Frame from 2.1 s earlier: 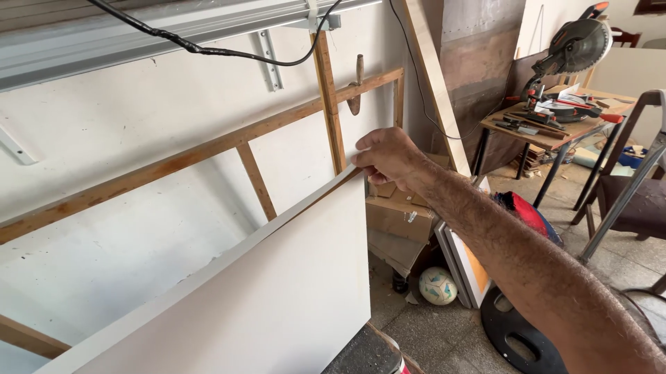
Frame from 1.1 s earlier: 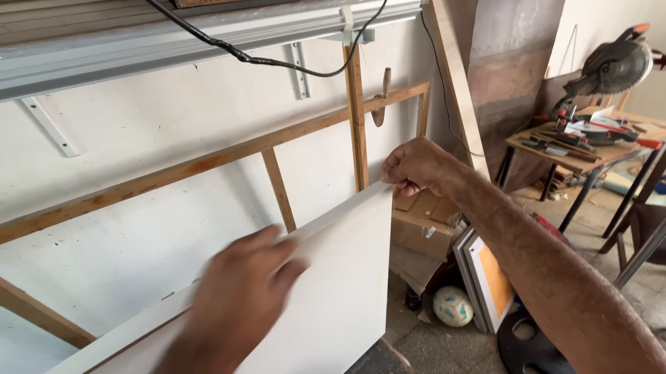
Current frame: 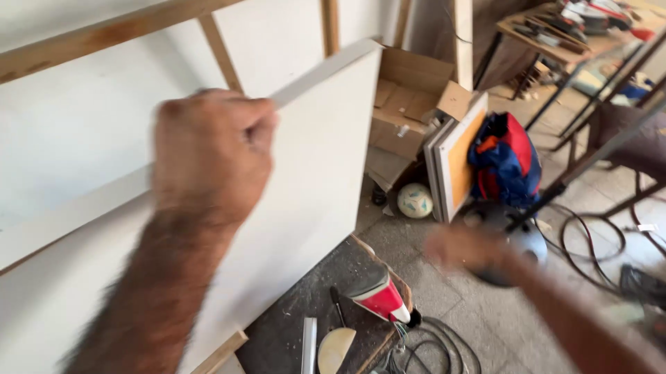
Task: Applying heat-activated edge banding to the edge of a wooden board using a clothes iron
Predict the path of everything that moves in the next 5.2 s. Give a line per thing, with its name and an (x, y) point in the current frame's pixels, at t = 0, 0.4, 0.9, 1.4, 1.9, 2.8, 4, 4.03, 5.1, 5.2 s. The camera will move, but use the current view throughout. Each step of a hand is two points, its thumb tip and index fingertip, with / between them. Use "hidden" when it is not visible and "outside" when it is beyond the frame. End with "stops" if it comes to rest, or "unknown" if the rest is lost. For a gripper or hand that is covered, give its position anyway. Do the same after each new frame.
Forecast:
red and white clothes iron: (383, 300) (415, 252) (502, 122) (405, 45) (403, 33) (396, 36) (379, 37) (374, 39) (329, 63) (328, 63)
white edge banding strip: (146, 180) (149, 178) (148, 189) (137, 191) (130, 193) (139, 195) (82, 219) (73, 222) outside outside
left hand: (277, 111)/(282, 113) (276, 117)/(276, 111) (263, 124)/(266, 138) (261, 126)/(271, 119) (258, 133)/(272, 118) (252, 136)/(274, 132) (198, 155)/(217, 169) (197, 157)/(212, 175) (110, 139)/(125, 161) (131, 129)/(151, 144)

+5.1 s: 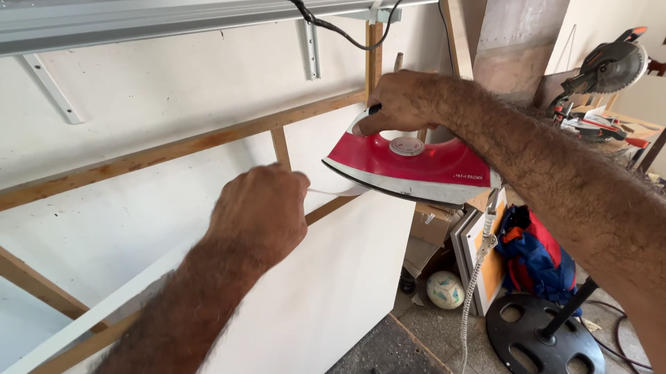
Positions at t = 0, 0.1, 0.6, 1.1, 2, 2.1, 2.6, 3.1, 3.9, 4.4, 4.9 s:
red and white clothes iron: (410, 163) (410, 163) (413, 164) (412, 164) (400, 168) (388, 172) (378, 178) (375, 179) (311, 208) (353, 181) (425, 147)
white edge banding strip: (166, 265) (166, 263) (157, 268) (173, 253) (252, 252) (238, 260) (220, 268) (174, 296) (152, 313) (222, 281) (244, 271)
left hand: (287, 202)/(286, 217) (299, 197)/(301, 207) (342, 209)/(311, 199) (299, 196)/(304, 195) (238, 279)/(238, 259) (224, 291)/(224, 270) (205, 292)/(208, 274) (149, 324)/(160, 306) (122, 342)/(140, 320) (127, 345)/(131, 335) (117, 338)/(134, 339)
right hand: (356, 131)/(387, 131) (355, 132)/(386, 134) (353, 135)/(390, 134) (351, 134)/(384, 125) (340, 140)/(372, 143) (325, 147)/(364, 143) (313, 154)/(355, 143) (313, 155)/(359, 144) (236, 186)/(281, 179) (292, 176)/(321, 143) (383, 142)/(396, 108)

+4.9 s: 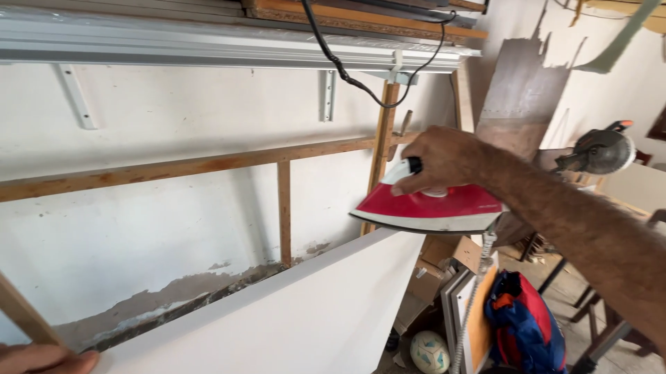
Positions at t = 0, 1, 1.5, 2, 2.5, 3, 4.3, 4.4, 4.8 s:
red and white clothes iron: (432, 205) (341, 250) (289, 274) (264, 288) (225, 307) (160, 333) (354, 240) (370, 235) (311, 259)
white edge banding strip: (229, 304) (100, 357) outside outside outside outside outside outside outside
left hand: (79, 364)/(97, 367) outside/(81, 370) outside outside outside outside outside outside outside
right hand: (393, 194)/(408, 164) (284, 250)/(316, 213) (227, 270)/(276, 249) (189, 290)/(241, 251) (141, 307)/(214, 274) (44, 342)/(116, 279) (290, 214)/(336, 206) (308, 211)/(356, 197) (241, 234)/(295, 223)

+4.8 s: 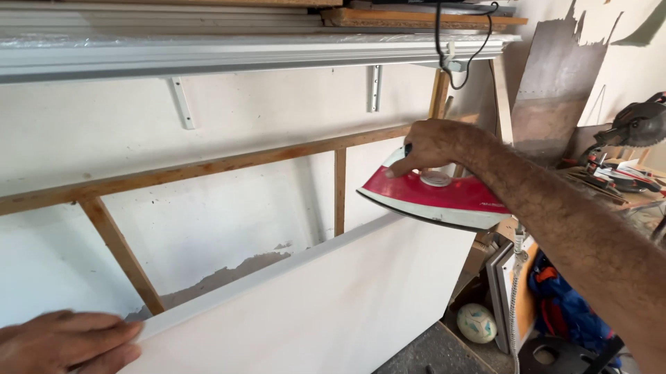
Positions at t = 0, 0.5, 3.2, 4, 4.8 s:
red and white clothes iron: (437, 193) (361, 224) (455, 188) (299, 234) (285, 246)
white edge banding strip: (229, 290) (181, 307) (239, 298) (8, 364) (64, 355)
left hand: (121, 351)/(137, 319) (149, 334)/(163, 323) outside/(154, 327) (160, 334)/(165, 333) outside/(50, 366)
right hand: (388, 177)/(419, 171) (302, 206)/(344, 196) (405, 166)/(444, 167) (232, 209)/(288, 199) (231, 248)/(257, 224)

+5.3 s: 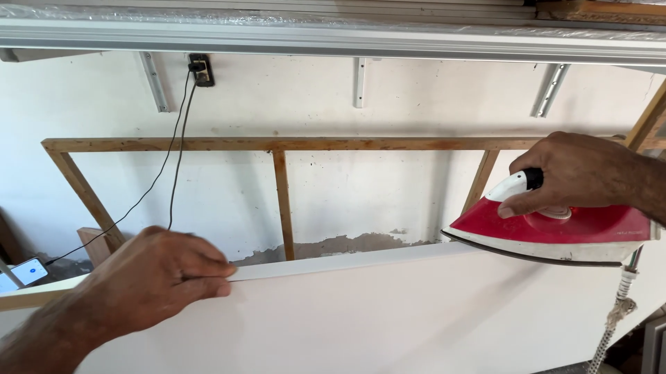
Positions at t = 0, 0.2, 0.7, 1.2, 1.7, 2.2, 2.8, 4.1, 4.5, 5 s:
red and white clothes iron: (548, 228) (543, 230) (499, 233) (501, 233) (502, 233) (483, 235) (446, 237) (437, 231) (446, 239) (412, 244)
white edge banding strip: (302, 266) (297, 268) (296, 270) (299, 269) (301, 268) (295, 269) (284, 270) (269, 265) (266, 272) (217, 276)
left hand: (228, 284)/(233, 277) (208, 291)/(215, 277) (206, 293)/(215, 278) (202, 290)/(213, 280) (201, 292)/(212, 280) (202, 293)/(211, 277) (205, 293)/(216, 276) (211, 288)/(218, 273) (210, 290)/(217, 276) (117, 297)/(129, 287)
right hand: (500, 215)/(527, 207) (494, 216)/(525, 211) (451, 225)/(496, 215) (450, 225)/(493, 217) (451, 224)/(497, 215) (432, 229)/(468, 215) (392, 232)/(437, 213) (390, 230)/(431, 209) (395, 232)/(438, 211) (368, 236)/(408, 221)

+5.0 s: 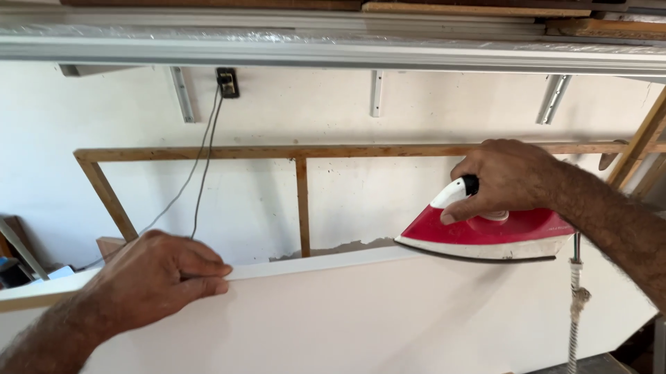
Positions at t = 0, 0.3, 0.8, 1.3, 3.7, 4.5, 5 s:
red and white clothes iron: (486, 229) (451, 233) (433, 235) (399, 237) (470, 277) (321, 283) (347, 265)
white edge banding strip: (302, 265) (263, 270) (255, 271) (250, 273) hidden (186, 301) (65, 312)
left hand: (223, 284)/(227, 276) (146, 295)/(154, 283) (137, 301)/(149, 284) (138, 301)/(150, 284) unknown
right hand: (444, 223)/(480, 209) (409, 226)/(443, 214) (392, 230)/(427, 216) (358, 234)/(397, 217) (410, 243)/(461, 246) (276, 275)/(313, 265) (315, 254)/(340, 244)

